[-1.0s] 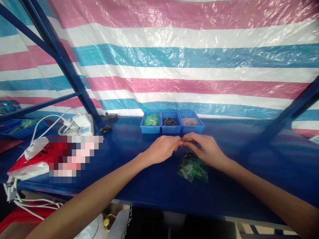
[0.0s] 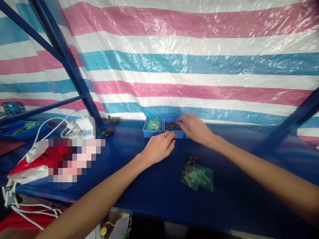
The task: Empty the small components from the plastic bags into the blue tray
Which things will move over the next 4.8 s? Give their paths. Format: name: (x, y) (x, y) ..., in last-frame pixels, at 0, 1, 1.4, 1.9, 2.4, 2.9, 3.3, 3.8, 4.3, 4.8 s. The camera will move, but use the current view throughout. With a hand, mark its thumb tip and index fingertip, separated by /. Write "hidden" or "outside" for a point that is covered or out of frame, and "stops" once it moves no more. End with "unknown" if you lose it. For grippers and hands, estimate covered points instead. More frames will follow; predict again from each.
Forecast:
small dark screw: hidden hidden hidden hidden (190, 156) (184, 145) (183, 146) (184, 146) (184, 147) (186, 146)
left hand: (174, 141)/(175, 139) (176, 145)/(176, 146) (176, 146)/(177, 146) (177, 146)/(177, 146) (177, 147)/(177, 148) (183, 149)/(180, 147) (185, 149)/(180, 148) (182, 147)/(181, 146) (182, 150)/(182, 149) (184, 147)/(185, 145)
right hand: (179, 124)/(178, 124) (193, 154)/(193, 159) (193, 153)/(191, 158) (194, 156)/(191, 159) (194, 153)/(189, 157) (186, 146)/(184, 147) (185, 146)/(182, 147) (186, 147)/(185, 149) (184, 149)/(187, 152) (187, 145)/(188, 154)

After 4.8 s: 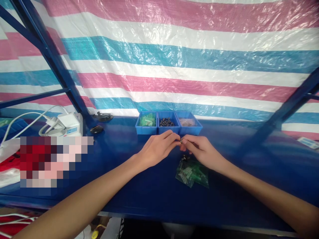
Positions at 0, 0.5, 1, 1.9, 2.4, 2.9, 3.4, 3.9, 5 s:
small green bag of metal parts: (186, 173) (186, 173) (186, 173) (181, 168) (176, 145) (180, 137) (178, 140) (178, 138) (177, 137)
left hand: (179, 142)/(179, 141) (177, 140)/(178, 141) (172, 143)/(170, 143) (182, 174)/(177, 158) (181, 148)/(176, 137) (180, 140)/(179, 138) (177, 144)/(179, 131) (176, 141)/(180, 134) (175, 139)/(181, 136)
right hand: (182, 141)/(183, 151) (182, 143)/(180, 143) (171, 124)/(168, 119) (185, 154)/(183, 156) (184, 145)/(177, 141) (182, 138)/(187, 145) (180, 137)/(185, 146) (181, 135)/(183, 144) (181, 137)/(181, 138)

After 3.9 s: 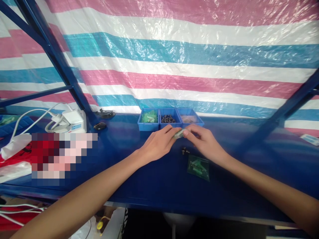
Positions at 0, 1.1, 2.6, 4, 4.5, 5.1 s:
small green bag of metal parts: (179, 133) (179, 132) (150, 118) stops
small dark screw: hidden hidden (186, 147) (179, 137) (180, 139) (181, 138)
left hand: (178, 137)/(182, 130) (177, 135)/(182, 132) (174, 139)/(176, 137) (181, 141)/(176, 139) (181, 142)/(178, 139) (181, 140)/(179, 140)
right hand: (183, 131)/(184, 139) (183, 132)/(183, 134) (187, 150)/(184, 149) (182, 139)/(177, 140) (181, 138)/(181, 140) (184, 139)/(180, 141)

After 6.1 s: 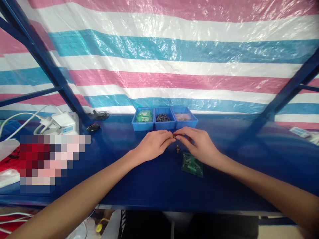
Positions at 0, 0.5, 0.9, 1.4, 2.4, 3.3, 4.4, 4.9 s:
small dark screw: (177, 147) (177, 147) (177, 147) (177, 147) hidden hidden (171, 137) (173, 134)
left hand: (174, 140)/(172, 142) (174, 135)/(171, 136) (174, 138)/(177, 136) (176, 140)/(170, 133) (167, 138)/(166, 139) (167, 138)/(170, 131) (172, 140)/(167, 141) (171, 136)/(171, 134)
right hand: (178, 137)/(174, 137) (175, 139)/(174, 144) (176, 135)/(177, 141) (174, 134)/(176, 137) (174, 148)/(174, 150) (176, 146)/(174, 148) (173, 138)/(170, 138) (175, 136)/(172, 138)

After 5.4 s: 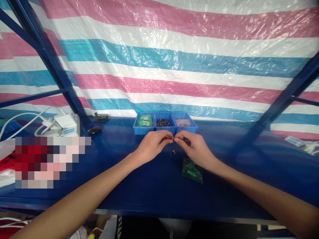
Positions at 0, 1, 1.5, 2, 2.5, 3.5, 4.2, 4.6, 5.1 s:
small dark screw: (173, 152) (173, 152) (173, 152) (173, 152) (173, 152) (171, 142) (172, 141) stops
left hand: (172, 140)/(174, 139) (173, 140)/(175, 138) (172, 139)/(173, 138) (171, 138)/(173, 136) (162, 132)/(165, 128) (171, 146)/(167, 146) (171, 141)/(170, 141) (170, 141)/(171, 138) (171, 140)/(172, 139)
right hand: (176, 139)/(174, 142) (174, 138)/(175, 143) (175, 139)/(174, 142) (173, 138)/(173, 143) (171, 118)/(169, 115) (174, 143)/(172, 144) (172, 143)/(171, 144) (172, 141)/(172, 145) (173, 142)/(175, 148)

